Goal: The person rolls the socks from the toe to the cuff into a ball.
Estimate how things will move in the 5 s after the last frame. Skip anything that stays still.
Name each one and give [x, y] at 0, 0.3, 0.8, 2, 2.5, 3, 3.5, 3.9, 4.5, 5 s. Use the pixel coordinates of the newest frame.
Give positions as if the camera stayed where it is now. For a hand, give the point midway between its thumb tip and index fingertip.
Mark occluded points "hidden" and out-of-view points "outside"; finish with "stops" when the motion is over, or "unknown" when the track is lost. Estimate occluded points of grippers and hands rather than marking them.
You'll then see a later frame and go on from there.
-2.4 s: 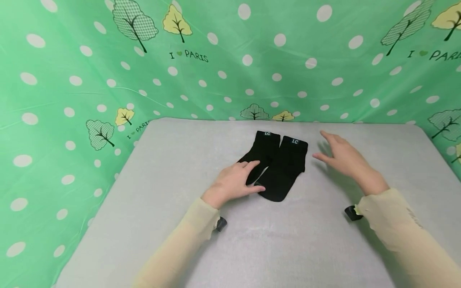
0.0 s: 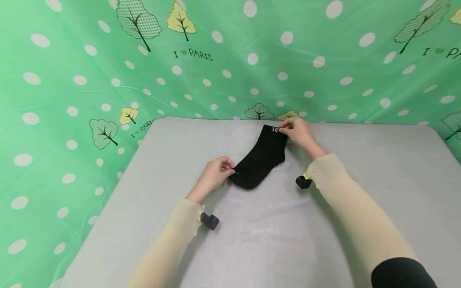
black ankle sock: [264, 158] [264, 159] [260, 162] [267, 164] stops
left hand: [232, 171] [231, 171] [229, 175] [255, 184] [258, 189] [256, 189] [254, 193] [254, 193] [254, 189] [254, 185]
right hand: [279, 128] [279, 133] [266, 160] [266, 184] [271, 192] [273, 190] [272, 195] [272, 196] [274, 192] [274, 188]

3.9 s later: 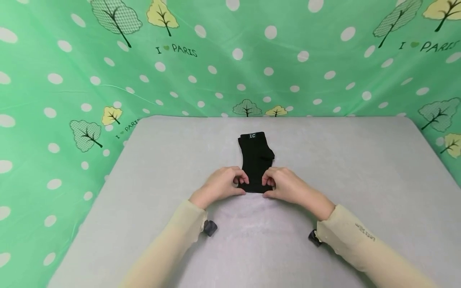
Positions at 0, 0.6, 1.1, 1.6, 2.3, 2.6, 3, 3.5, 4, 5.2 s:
left hand: [244, 190] [244, 186] [243, 182] [243, 177] [242, 175] [241, 178] [242, 180] [242, 175] [241, 170] [245, 167]
right hand: [262, 192] [263, 188] [263, 183] [264, 177] [262, 175] [263, 177] [265, 180] [264, 176] [265, 170] [266, 163]

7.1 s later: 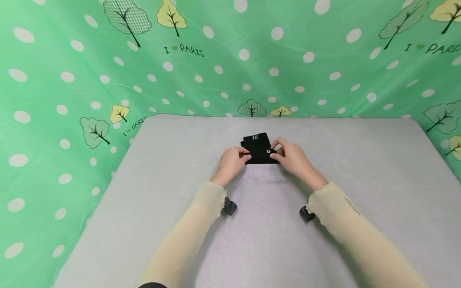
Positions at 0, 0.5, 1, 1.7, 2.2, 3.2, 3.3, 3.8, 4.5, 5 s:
black ankle sock: [259, 151] [260, 150] [259, 149] [257, 150] [258, 148] [256, 147] [257, 147] [256, 145] [258, 140] [268, 145]
black ankle sock: [257, 151] [259, 150] [259, 149] [257, 150] [258, 148] [256, 147] [257, 147] [256, 145] [258, 140] [268, 145]
left hand: [248, 155] [250, 154] [249, 151] [246, 153] [246, 146] [244, 143] [245, 142] [248, 143] [249, 141] [267, 144]
right hand: [269, 152] [269, 150] [266, 153] [263, 154] [265, 146] [261, 148] [261, 147] [261, 140] [261, 141] [275, 140]

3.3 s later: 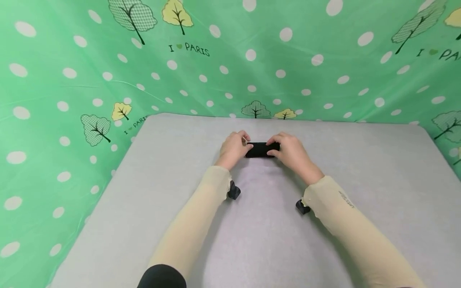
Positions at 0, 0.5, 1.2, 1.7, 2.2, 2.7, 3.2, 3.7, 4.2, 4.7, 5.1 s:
black ankle sock: [261, 150] [260, 148] [262, 142] [273, 149] [281, 156] [277, 158] [277, 158] [279, 161] [280, 168] [287, 176] [286, 176]
black ankle sock: [261, 150] [260, 148] [262, 142] [273, 149] [281, 156] [277, 158] [277, 158] [279, 161] [280, 168] [287, 176] [286, 176]
left hand: [249, 144] [252, 145] [253, 143] [272, 147] [277, 151] [268, 157] [270, 159] [275, 158] [280, 164] [286, 180] [284, 175]
right hand: [265, 150] [265, 143] [266, 143] [280, 143] [290, 160] [286, 161] [284, 159] [286, 160] [286, 162] [292, 161] [289, 164]

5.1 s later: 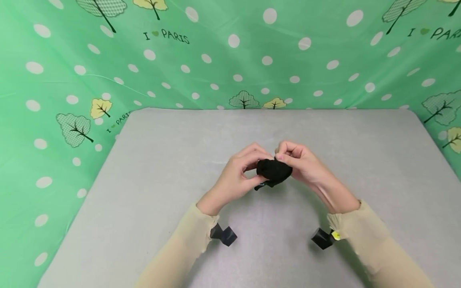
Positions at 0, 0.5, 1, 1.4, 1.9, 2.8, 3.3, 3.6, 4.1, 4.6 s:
black ankle sock: [274, 171] [271, 170] [256, 157] [244, 147] [247, 147] [247, 148] [259, 160] [260, 162] [257, 162] [258, 158]
black ankle sock: [274, 171] [271, 170] [256, 157] [244, 147] [247, 147] [247, 148] [259, 160] [260, 162] [257, 162] [258, 158]
left hand: [272, 170] [271, 167] [255, 152] [233, 140] [241, 146] [246, 145] [260, 155] [259, 157] [254, 152] [255, 155]
right hand: [276, 158] [271, 155] [265, 170] [267, 173] [268, 156] [264, 160] [268, 152] [270, 153] [268, 159] [269, 160]

